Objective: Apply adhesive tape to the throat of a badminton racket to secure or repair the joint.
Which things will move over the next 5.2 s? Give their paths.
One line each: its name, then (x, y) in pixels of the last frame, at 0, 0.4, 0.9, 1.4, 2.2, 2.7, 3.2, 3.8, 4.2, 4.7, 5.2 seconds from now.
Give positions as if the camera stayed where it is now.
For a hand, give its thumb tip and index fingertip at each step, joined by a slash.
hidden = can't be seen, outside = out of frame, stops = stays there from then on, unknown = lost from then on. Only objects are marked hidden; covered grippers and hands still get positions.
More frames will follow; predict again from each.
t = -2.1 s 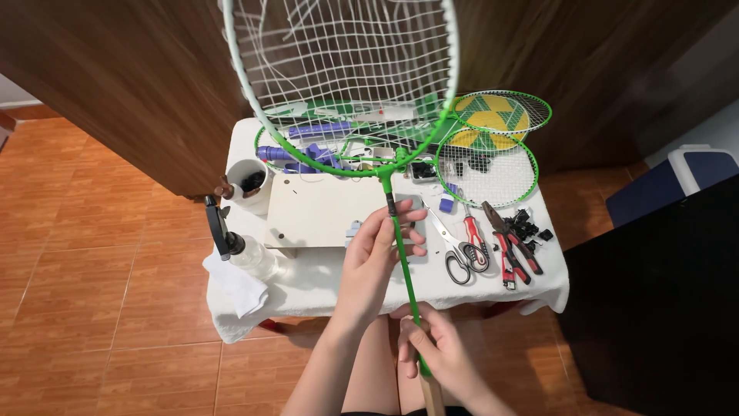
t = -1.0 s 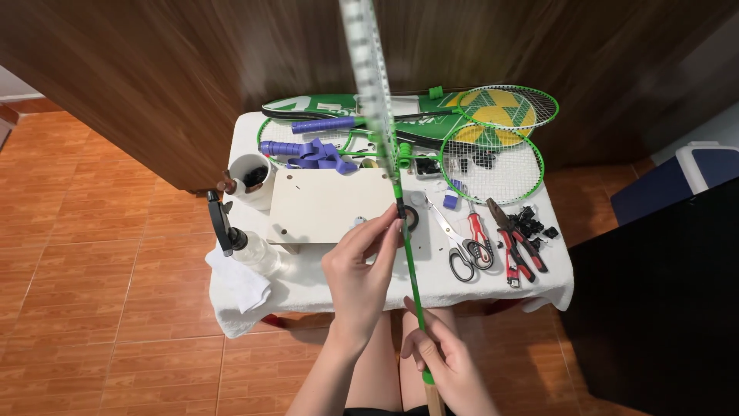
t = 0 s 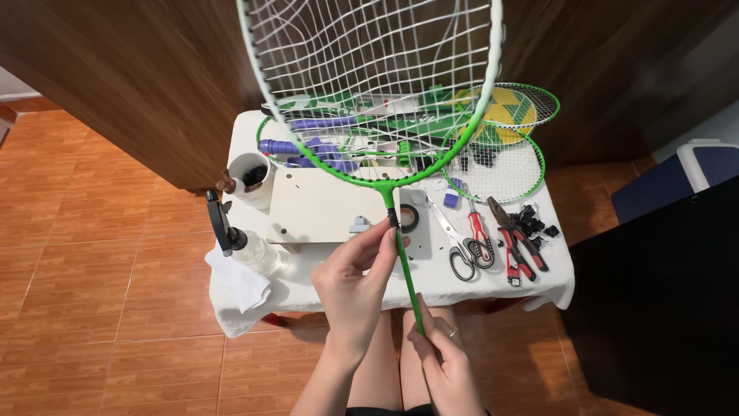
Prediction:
green and white badminton racket with broken strings and bare wooden handle: (388, 195) (383, 201) (389, 185) (406, 194) (413, 192) (417, 194) (410, 195) (418, 196) (422, 190) (415, 195) (410, 195)
left hand: (391, 237)/(388, 219) (391, 232)/(384, 230) (402, 242)/(414, 232) (417, 245)/(431, 236) (418, 245)/(435, 239) (424, 246)/(439, 242) (415, 244)/(435, 242) (423, 247)/(438, 246) (427, 242)/(436, 240) (417, 242)/(436, 243) (413, 242)/(432, 251)
right hand: (412, 337)/(418, 298) (413, 335)/(419, 298) (441, 302)/(432, 286) (423, 225)/(413, 220) (429, 231)/(423, 222) (424, 232)/(435, 229) (428, 233)/(424, 225) (424, 231)/(434, 231) (428, 226)/(431, 220) (426, 228)/(428, 228) (425, 229)/(419, 222)

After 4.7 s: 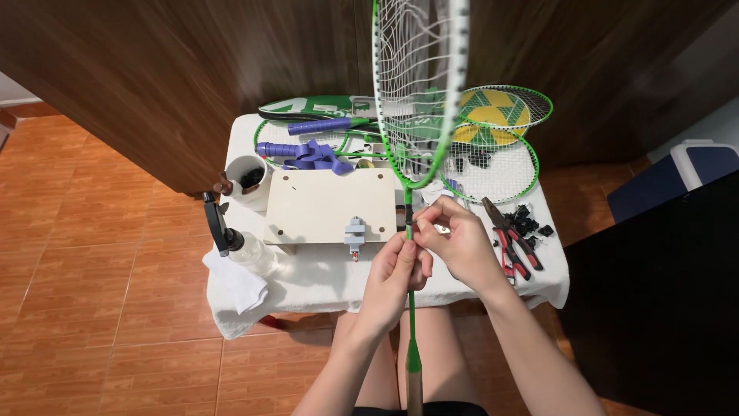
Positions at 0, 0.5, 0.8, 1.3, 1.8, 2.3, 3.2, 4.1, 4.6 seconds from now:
green and white badminton racket with broken strings and bare wooden handle: (408, 194) (403, 194) (406, 197) (404, 187) (404, 190) (409, 192) (415, 196) (392, 197) (391, 193)
left hand: (410, 240)/(429, 241) (406, 240)/(425, 249) (417, 248)/(426, 245) (403, 237)/(417, 226) (406, 240)/(415, 233) (411, 244)/(409, 238) (406, 242)/(425, 244) (388, 238)/(404, 240) (389, 237)/(406, 248)
right hand: (419, 227)/(421, 227) (418, 227)/(413, 220) (413, 230)/(415, 232) (420, 210)/(412, 214) (417, 225)/(411, 215) (419, 226)/(416, 215) (429, 217)/(429, 212) (538, 210)/(531, 206) (513, 191)/(516, 191)

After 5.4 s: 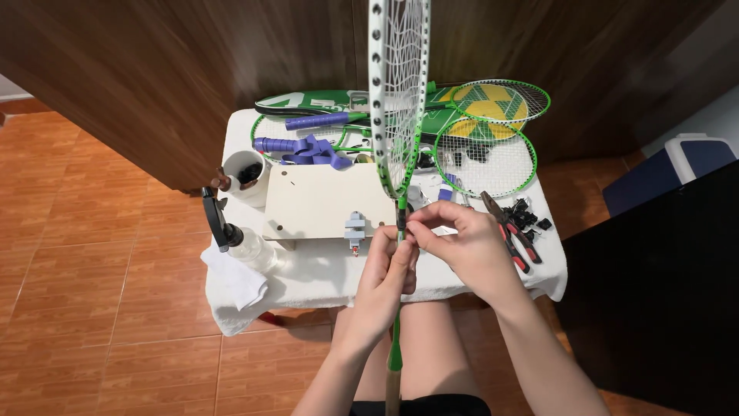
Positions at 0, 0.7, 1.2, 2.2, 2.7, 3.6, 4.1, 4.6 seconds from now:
left hand: (407, 244)/(412, 242) (404, 240)/(411, 242) (406, 242)/(413, 244) (397, 237)/(399, 247) (403, 238)/(405, 243) (393, 230)/(396, 244) stops
right hand: (416, 229)/(412, 220) (412, 235)/(413, 221) (413, 243)/(417, 224) (404, 238)/(410, 225) (410, 233)/(414, 225) (399, 229)/(411, 221) (402, 233)/(406, 221) (402, 227)/(399, 221)

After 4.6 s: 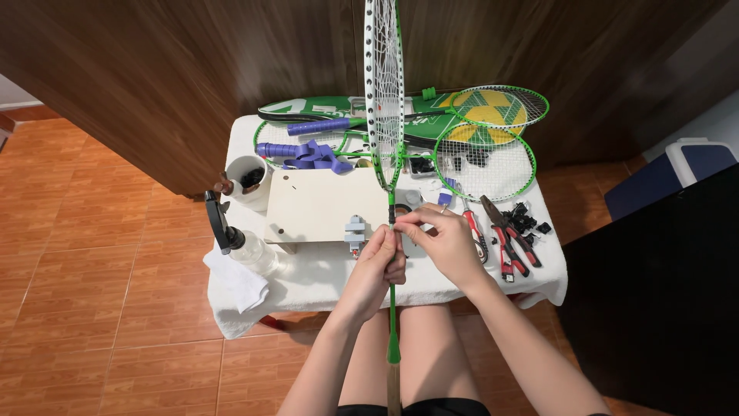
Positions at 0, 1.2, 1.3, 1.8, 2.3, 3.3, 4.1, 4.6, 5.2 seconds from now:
green and white badminton racket with broken strings and bare wooden handle: (391, 196) (378, 186) (363, 173) (382, 187) (384, 191) (390, 194) (386, 179) (415, 184) (413, 160)
left hand: (388, 231)/(396, 249) (375, 223)/(386, 240) (367, 210)/(381, 226) (384, 225)/(382, 198) (393, 228)/(381, 222) (393, 232)/(384, 229) (402, 239)/(420, 238) (407, 244)/(422, 258) (404, 221)/(417, 238)
right hand: (402, 229)/(398, 223) (400, 256)/(411, 229) (414, 286)/(376, 289) (417, 316)/(399, 310) (414, 322)/(401, 318) (421, 326)/(408, 340) (435, 280)/(420, 288) (425, 217)/(417, 210) (433, 191)/(405, 182)

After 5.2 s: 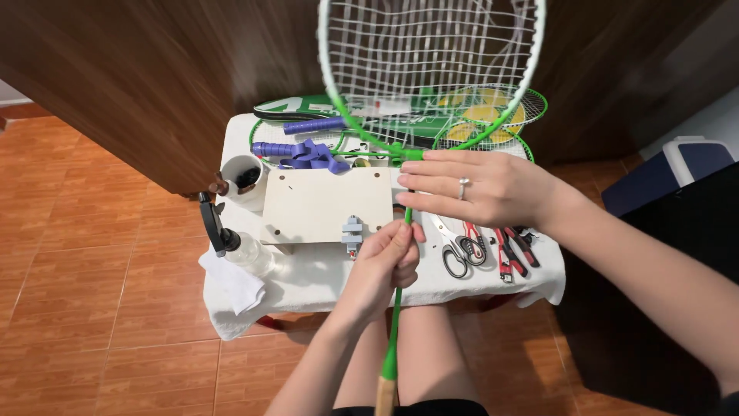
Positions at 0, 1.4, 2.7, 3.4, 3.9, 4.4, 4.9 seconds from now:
green and white badminton racket with broken strings and bare wooden handle: (413, 164) (427, 193) (430, 194) (428, 193) (429, 209) (424, 211) (373, 149)
left hand: (403, 225)/(417, 243) (416, 240)/(431, 252) (421, 243)/(438, 252) (408, 253)/(432, 239) (400, 273)/(410, 291) (409, 275)/(410, 299) (364, 214)/(378, 242)
right hand: (433, 196)/(405, 187) (435, 212)/(428, 201) (435, 216)/(438, 207) (441, 223)/(415, 215) (435, 238)/(436, 233) (429, 235)/(429, 227) (449, 225)/(438, 211)

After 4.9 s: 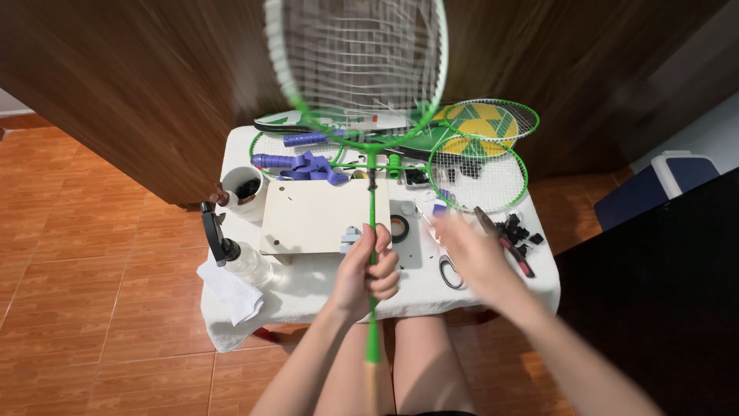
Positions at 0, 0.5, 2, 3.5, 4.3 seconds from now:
green and white badminton racket with broken strings and bare wooden handle: (372, 161) (411, 155) (399, 174) (384, 176) (395, 174)
left hand: (363, 224)/(377, 251) (386, 200)/(374, 169) (377, 202)/(385, 191) (386, 193)/(388, 199) (363, 182)/(400, 179)
right hand: (445, 235)/(435, 221) (419, 311)/(413, 316) (423, 344)/(401, 355) (420, 333)/(417, 360) (430, 337)/(408, 334)

